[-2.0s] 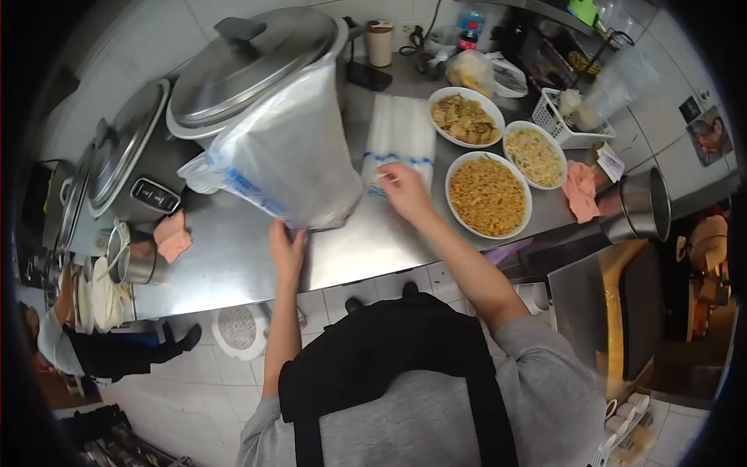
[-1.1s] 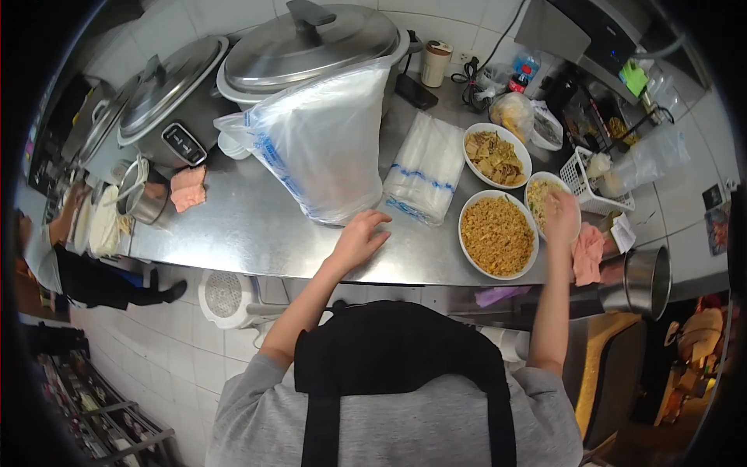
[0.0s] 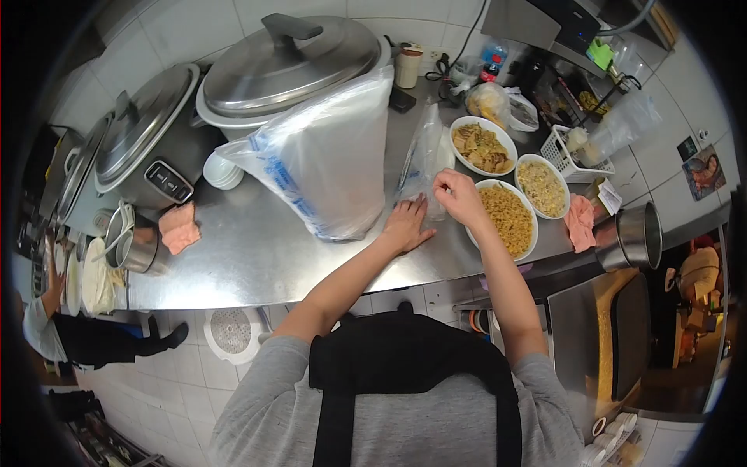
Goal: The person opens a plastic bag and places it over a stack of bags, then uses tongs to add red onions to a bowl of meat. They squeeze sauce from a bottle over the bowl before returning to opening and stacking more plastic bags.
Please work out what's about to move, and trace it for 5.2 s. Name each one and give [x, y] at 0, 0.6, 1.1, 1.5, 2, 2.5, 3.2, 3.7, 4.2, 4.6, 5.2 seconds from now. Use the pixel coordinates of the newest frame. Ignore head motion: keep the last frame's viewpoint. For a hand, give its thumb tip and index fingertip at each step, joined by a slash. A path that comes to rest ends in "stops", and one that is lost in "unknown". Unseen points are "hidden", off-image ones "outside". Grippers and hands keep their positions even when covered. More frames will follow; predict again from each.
clear plastic bag with blue print: [425, 163] [419, 254] [372, 267] [360, 237] [357, 231] [356, 222] [372, 225] [375, 270] [328, 169] [347, 167] [324, 146]
left hand: [434, 231]/[425, 200] [389, 298]/[398, 248] [387, 235]/[381, 239] [351, 225]/[349, 234] [332, 214]/[333, 223] [376, 244]/[363, 216] [360, 222]/[342, 185] [374, 277]/[350, 251] [235, 124]/[257, 122] [253, 167]/[260, 161] [301, 184]/[306, 189]
right hand: [439, 187]/[440, 191] [464, 257]/[465, 246] [425, 203]/[422, 198] [397, 221]/[390, 218] [394, 241]/[395, 245] [391, 243]/[402, 245] [384, 260]/[387, 236] [425, 270]/[429, 256] [421, 48]/[418, 59] [369, 111]/[364, 117] [354, 152]/[351, 151]

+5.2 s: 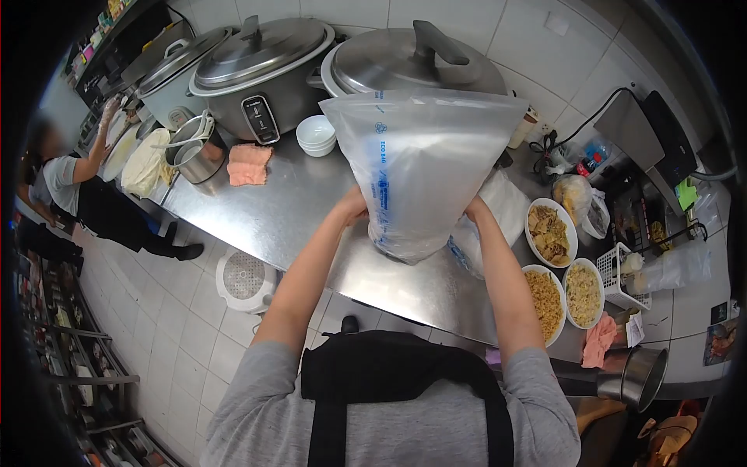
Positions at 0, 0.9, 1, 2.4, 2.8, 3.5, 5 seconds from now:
clear plastic bag with blue print: [420, 166] [415, 200] [414, 201] hidden hidden hidden hidden
left hand: [384, 189]/[386, 195] [367, 261]/[364, 253] [372, 265]/[364, 255] [379, 244]/[372, 226] [395, 282]/[396, 276] [458, 288]/[462, 259] [468, 289]/[481, 248]
right hand: [444, 185]/[440, 182] [446, 256]/[447, 254] [434, 265]/[439, 260] [461, 252]/[468, 240] [592, 349]/[597, 349] [477, 254]/[477, 249] [534, 248]/[520, 252]

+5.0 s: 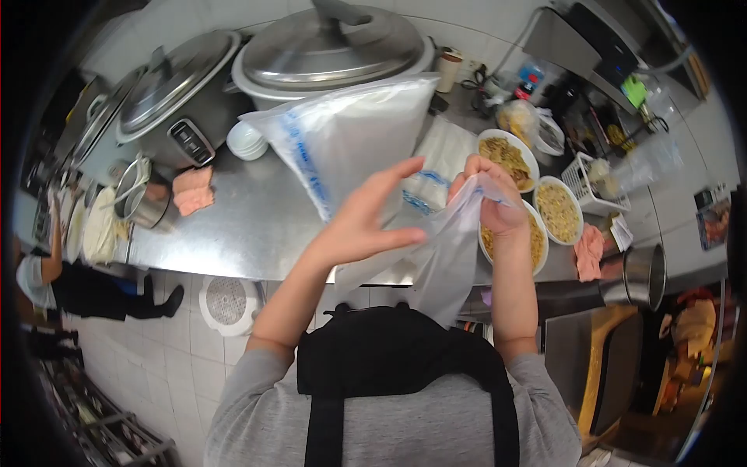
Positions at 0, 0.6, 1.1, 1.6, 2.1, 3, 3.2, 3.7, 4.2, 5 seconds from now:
clear plastic bag with blue print: [438, 251] [338, 243] [331, 245] [359, 200] [411, 233] [357, 128] [358, 137] [356, 149] [361, 159] [356, 154]
left hand: [428, 229]/[430, 186] [296, 233]/[293, 229] [357, 218]/[343, 202] [345, 211]/[331, 187] [351, 259]/[332, 236] [304, 173]/[309, 173] [318, 191]/[323, 192] [334, 165]/[336, 164] [337, 170]/[339, 170] [327, 223]/[330, 224]
right hand: [487, 171]/[474, 180] [375, 216]/[370, 219] [359, 240]/[371, 237] [386, 244]/[387, 221] [497, 244]/[493, 230] [397, 132]/[391, 134] [388, 163]/[386, 164] [378, 152]/[379, 146] [380, 156]/[381, 152] [370, 228]/[361, 231]

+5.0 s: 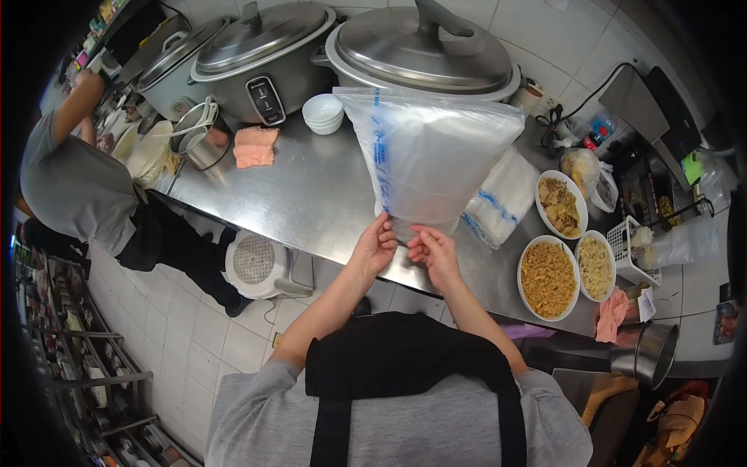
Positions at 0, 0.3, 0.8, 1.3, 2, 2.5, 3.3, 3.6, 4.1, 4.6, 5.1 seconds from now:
upright stack of nested plastic bags: [428, 158] [428, 158] [428, 158] [431, 161] [438, 136] stops
clear plastic bag with blue print: hidden hidden hidden hidden hidden [500, 192] [531, 244] [465, 272] [400, 199] [394, 216] [419, 220]
left hand: [383, 215]/[386, 217] [389, 222]/[395, 223] [379, 212]/[382, 217] [408, 208]/[392, 167] [418, 236]/[418, 223] [483, 257]/[494, 229] [439, 281]/[458, 265] [489, 235]/[490, 191] [386, 186]/[385, 197] [406, 206]/[390, 168] [392, 190]/[381, 193]
right hand: [423, 231]/[414, 231] [438, 225]/[430, 227] [465, 219]/[461, 221] [438, 211]/[455, 177] [487, 226]/[493, 220] [495, 216]/[498, 214] [589, 202]/[592, 203] [461, 226]/[466, 226] [412, 221]/[405, 219] [410, 211]/[417, 211] [455, 204]/[456, 204]

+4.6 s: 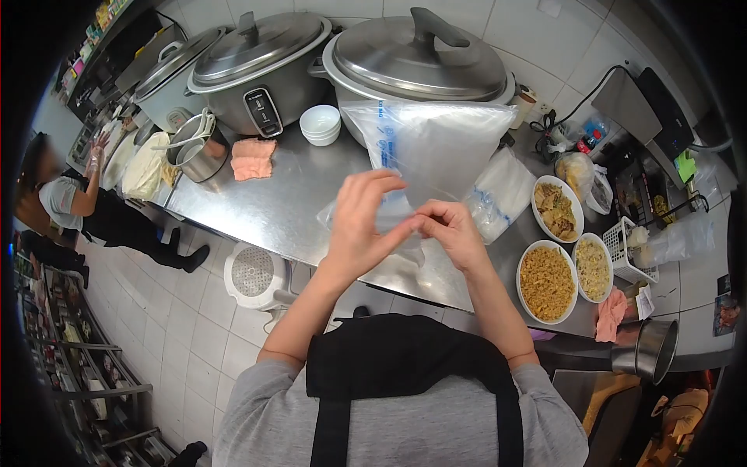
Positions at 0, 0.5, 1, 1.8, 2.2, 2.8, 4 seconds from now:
clear plastic bag with blue print: [397, 228] [421, 231] [416, 226] [470, 179] [461, 160] [435, 154] [426, 165]
left hand: [409, 218]/[393, 181] [395, 202]/[384, 206] [390, 202]/[372, 196] [370, 71]/[391, 90] [369, 119]/[379, 120] [393, 171]/[393, 172] [383, 225]/[377, 211]
right hand: [412, 222]/[419, 222] [455, 214]/[456, 214] [442, 235]/[448, 227] [598, 130]/[582, 125] [491, 158]/[484, 159] [458, 175]/[454, 178] [459, 210]/[458, 216]

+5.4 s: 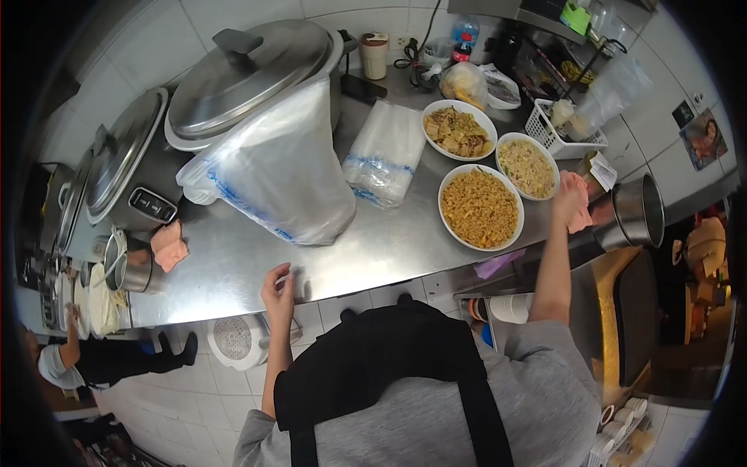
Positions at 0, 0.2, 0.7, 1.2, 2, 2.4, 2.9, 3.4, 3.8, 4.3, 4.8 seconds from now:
clear plastic bag with blue print: hidden hidden hidden [370, 175] [373, 245] [268, 255] [257, 268] [275, 288] [247, 296] [292, 283] [265, 191]
left hand: [290, 276]/[287, 265] [325, 263]/[324, 252] [387, 252]/[384, 231] [379, 256]/[370, 221] [346, 237]/[362, 159] [274, 261]/[278, 260] [239, 271]/[242, 271] [245, 259]/[230, 249] [229, 258]/[212, 247] [271, 281]/[251, 263] [176, 153]/[185, 145]
right hand: [561, 180]/[561, 183] [570, 215]/[574, 214] [412, 173]/[406, 166] [376, 175]/[373, 172] [396, 159]/[391, 182] [321, 221]/[299, 236] [290, 246]/[290, 251] [302, 234]/[313, 227] [284, 278]/[283, 265] [343, 273]/[342, 271] [316, 70]/[311, 76]

